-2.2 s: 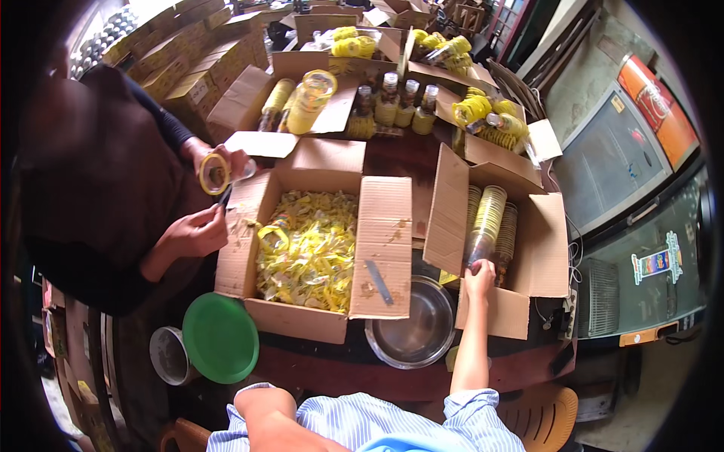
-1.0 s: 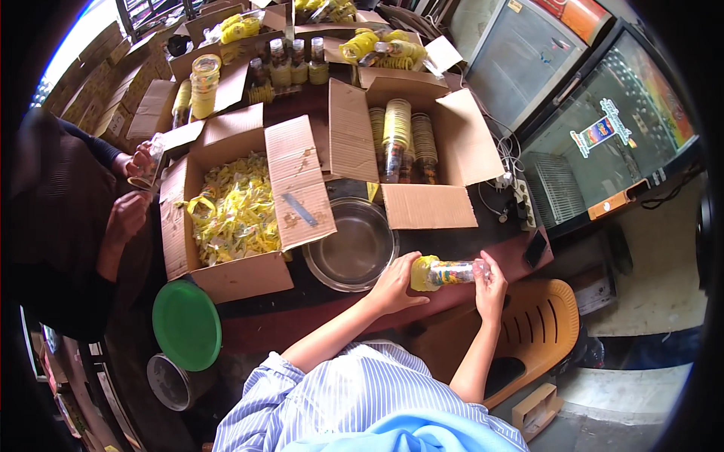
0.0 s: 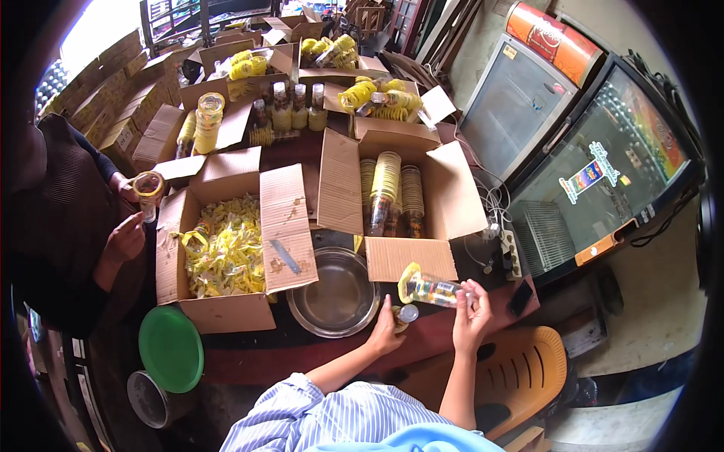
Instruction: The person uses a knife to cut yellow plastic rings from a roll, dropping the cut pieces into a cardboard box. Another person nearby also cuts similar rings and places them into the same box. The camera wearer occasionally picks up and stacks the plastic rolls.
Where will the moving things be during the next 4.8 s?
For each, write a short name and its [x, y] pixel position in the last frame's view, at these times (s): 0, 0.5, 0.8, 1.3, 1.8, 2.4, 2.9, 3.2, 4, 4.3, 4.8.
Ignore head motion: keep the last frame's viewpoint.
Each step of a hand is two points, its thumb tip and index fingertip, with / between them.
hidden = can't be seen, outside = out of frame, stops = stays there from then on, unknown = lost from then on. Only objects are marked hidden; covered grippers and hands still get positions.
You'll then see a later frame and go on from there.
clear plastic cup with yellow rim: [431, 289] [294, 271] [238, 273] [228, 263] [229, 265] [229, 253] [231, 252] [227, 256] [231, 261] [216, 273] [215, 266]
left hand: [405, 335]/[386, 296] [303, 279]/[286, 253] [255, 283]/[226, 261] [242, 274]/[232, 250] [238, 279]/[233, 261] [241, 263]/[231, 242] [239, 258]/[222, 240] [239, 263]/[215, 244] [239, 273]/[231, 257] [232, 282]/[223, 262] [228, 276]/[217, 255]
right hand: [461, 292]/[467, 280] [335, 280]/[326, 271] [238, 265]/[240, 245] [223, 254]/[226, 246] [226, 253]/[235, 251] [229, 226]/[238, 235] [236, 216]/[238, 231] [224, 222]/[229, 233] [222, 219]/[227, 228] [250, 201]/[253, 208] [214, 238]/[222, 231]

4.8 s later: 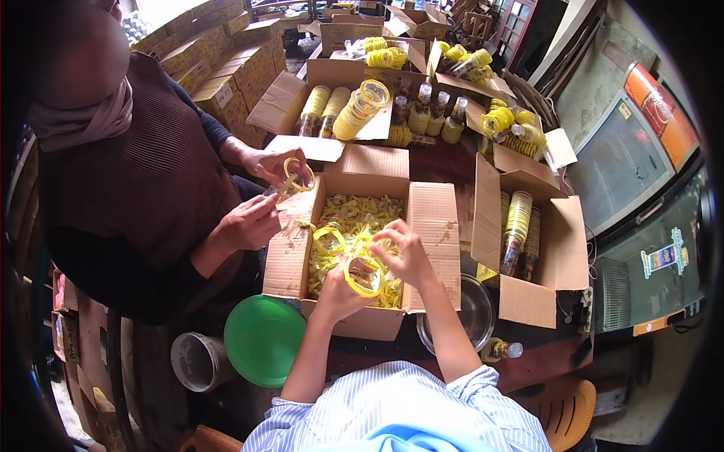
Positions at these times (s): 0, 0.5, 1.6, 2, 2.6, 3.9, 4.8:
clear plastic cup with yellow rim: [363, 277] [366, 275] [378, 276] [380, 284] [386, 255] [359, 262] [347, 247]
left hand: [376, 291]/[368, 266] [380, 291]/[374, 272] [389, 292]/[387, 267] [385, 310]/[389, 285] [385, 272]/[380, 254] [369, 258]/[345, 237] [358, 270]/[342, 227]
right hand: [372, 248]/[378, 241] [369, 259]/[372, 251] [379, 250]/[390, 253] [378, 261]/[390, 264] [378, 217]/[387, 232] [373, 254]/[376, 257] [385, 281]/[382, 257]

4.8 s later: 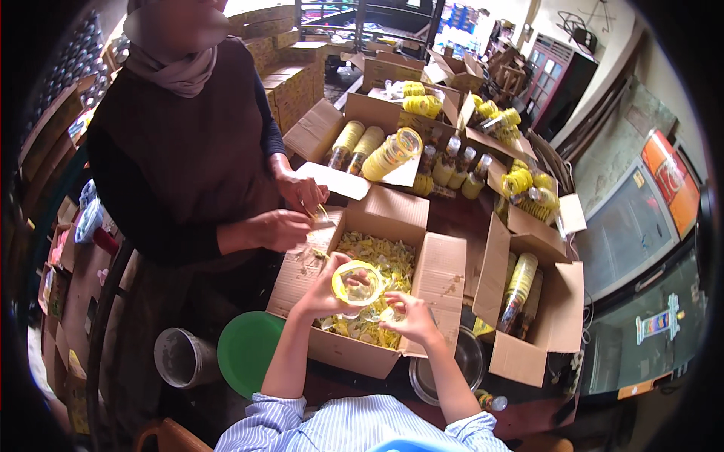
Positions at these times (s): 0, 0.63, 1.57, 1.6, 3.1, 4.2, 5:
clear plastic cup with yellow rim: [358, 285] [367, 306] [376, 307] [376, 306] [359, 310] [379, 328] [344, 315]
left hand: [365, 308]/[356, 265] [375, 330]/[366, 286] [381, 322]/[379, 297] [380, 321]/[378, 296] [366, 333]/[363, 292] [379, 346]/[381, 317] [362, 324]/[349, 299]
right hand: [386, 322]/[387, 299] [365, 301]/[375, 289] [380, 293]/[387, 292] [380, 291]/[388, 290] [383, 288]/[391, 278] [382, 308]/[389, 311] [504, 285]/[503, 281]

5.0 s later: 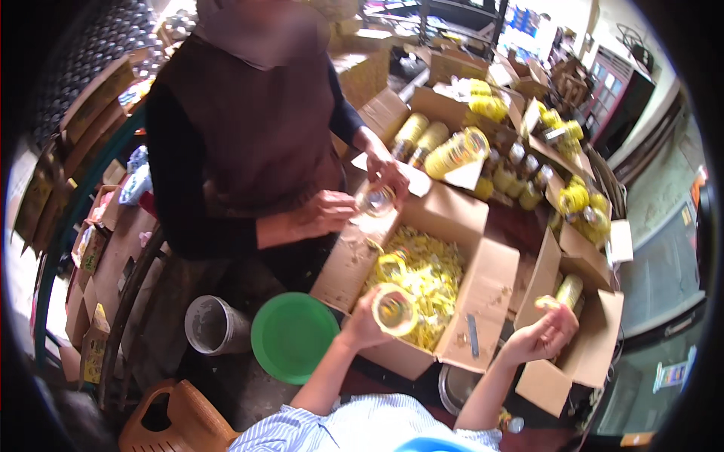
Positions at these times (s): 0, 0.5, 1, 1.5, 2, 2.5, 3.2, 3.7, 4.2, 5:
clear plastic cup with yellow rim: [393, 311] [388, 321] [384, 344] [388, 365] [392, 353] [406, 351] [416, 333] [416, 330] stops
flat metal knife blade: [473, 336] [473, 336] [476, 331] [505, 355] [480, 375] [451, 389] [455, 335] [454, 315] [464, 325] [462, 308]
left hand: [408, 323]/[400, 295] [400, 335]/[389, 300] [396, 361]/[388, 328] [402, 386]/[388, 349] [394, 373]/[397, 340] [429, 369]/[395, 335] [431, 351]/[404, 319] [426, 349]/[409, 314] [430, 357]/[420, 313] [422, 348]/[405, 311]
right hand: [556, 308]/[555, 303] [448, 342]/[466, 331] [473, 339]/[491, 331] [506, 355]/[508, 349] [468, 366]/[473, 363] [439, 364]/[446, 362] [443, 341]/[448, 333] [444, 329]/[447, 324] [447, 333]/[451, 330] [446, 322]/[450, 317]

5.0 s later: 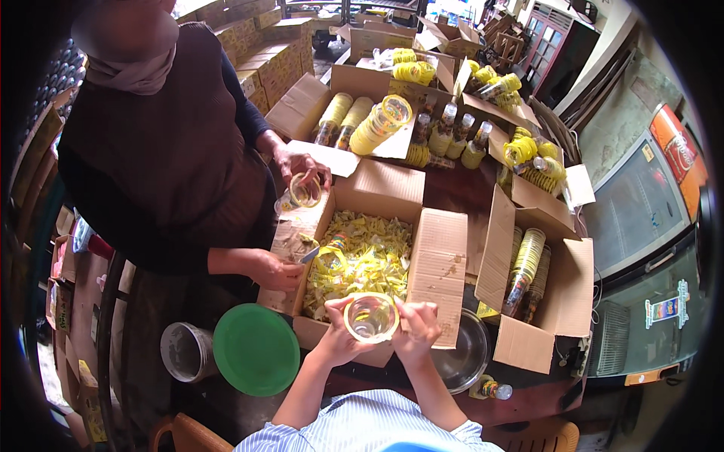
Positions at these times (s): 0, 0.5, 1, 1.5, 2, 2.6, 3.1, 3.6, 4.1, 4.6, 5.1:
flat metal knife blade: [394, 298] [395, 308] [402, 308] [410, 309] [403, 307] [405, 301] [402, 304] [406, 306] [389, 315] [388, 302] [394, 308]
left hand: [377, 338]/[348, 303] [381, 330]/[373, 297] [390, 333]/[356, 287] [389, 337]/[352, 292] [387, 342]/[356, 293] [391, 346]/[366, 292] [395, 336]/[369, 287] [389, 338]/[367, 283] [386, 337]/[366, 288] [390, 341]/[364, 288] [393, 346]/[369, 290]
right hand: [394, 308]/[396, 303] [396, 318]/[399, 317] [399, 321]/[402, 321] [407, 319]/[412, 318] [400, 318]/[404, 314] [404, 315]/[406, 311] [402, 318]/[404, 315] [404, 321]/[407, 317] [394, 328]/[396, 326] [396, 319]/[398, 316] [398, 322]/[402, 319]

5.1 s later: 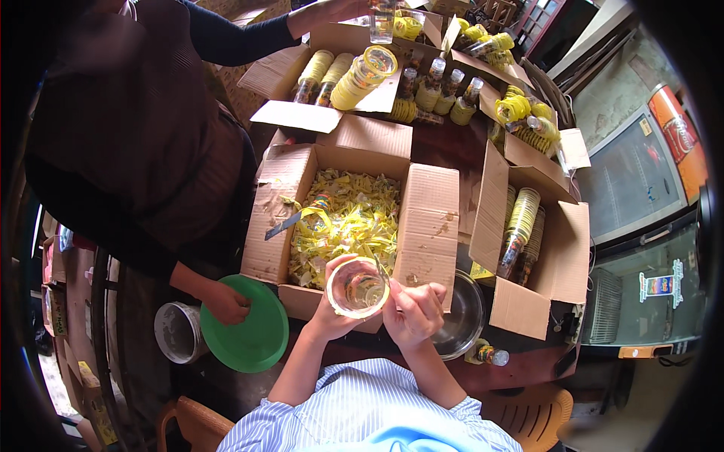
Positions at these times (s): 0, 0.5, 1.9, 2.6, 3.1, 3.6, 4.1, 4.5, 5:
clear plastic cup with yellow rim: [358, 288] [358, 285] [366, 281] [365, 281] [360, 273] [363, 278] [362, 275] [366, 279] [359, 276]
flat metal knife blade: [382, 272] [385, 268] [395, 273] [395, 268] [405, 272] [387, 262] [387, 283] [380, 271] [382, 282]
left hand: [383, 313]/[354, 253] [379, 312]/[356, 254] [387, 308]/[365, 256] [380, 308]/[367, 257] [368, 295]/[360, 248] [378, 301]/[362, 249] [381, 304]/[355, 248] [382, 307]/[355, 254] [377, 298]/[347, 249]
right hand: [388, 287]/[391, 284] [389, 281]/[391, 277] [398, 287]/[399, 288] [396, 278]/[398, 274] [401, 286]/[407, 285] [395, 278]/[398, 273] [401, 296]/[400, 294] [395, 285]/[393, 282] [399, 294]/[395, 290]

